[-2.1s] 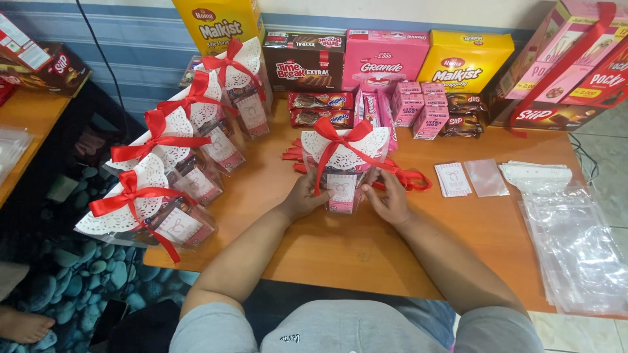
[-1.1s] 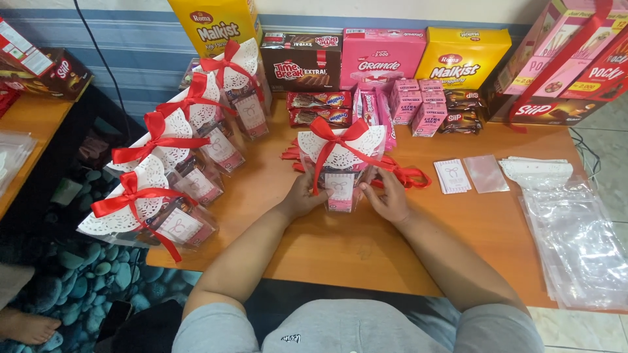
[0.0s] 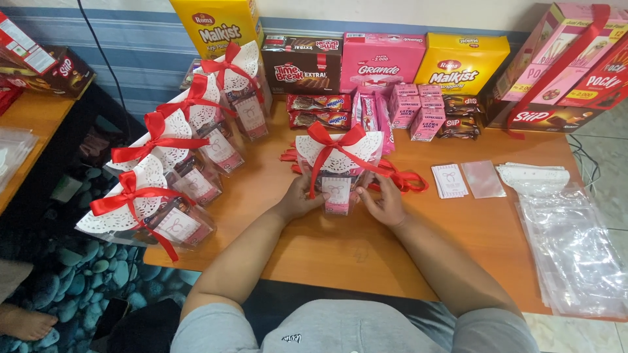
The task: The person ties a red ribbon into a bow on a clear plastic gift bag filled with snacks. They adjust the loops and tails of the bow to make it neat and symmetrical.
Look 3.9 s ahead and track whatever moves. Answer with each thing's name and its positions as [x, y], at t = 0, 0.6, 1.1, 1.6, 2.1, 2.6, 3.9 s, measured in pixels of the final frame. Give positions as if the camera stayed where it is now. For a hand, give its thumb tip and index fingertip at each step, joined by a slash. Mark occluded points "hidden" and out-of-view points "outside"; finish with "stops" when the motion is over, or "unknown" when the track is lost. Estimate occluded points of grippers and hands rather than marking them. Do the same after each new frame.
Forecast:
clear snack gift bag with white doily and red bow: [338, 168] [340, 173] [343, 174] [340, 170] [294, 137] [257, 121] [257, 108]
left hand: [332, 195]/[331, 180] [334, 204]/[335, 192] [346, 225]/[346, 193] [347, 214]/[338, 201] [312, 178]/[296, 160] [279, 154]/[233, 130] [279, 144]/[246, 133]
right hand: [355, 189]/[369, 172] [367, 194]/[368, 165] [351, 201]/[361, 174] [350, 205]/[363, 177] [355, 194]/[362, 168] [353, 191]/[355, 169] [350, 191]/[350, 172]

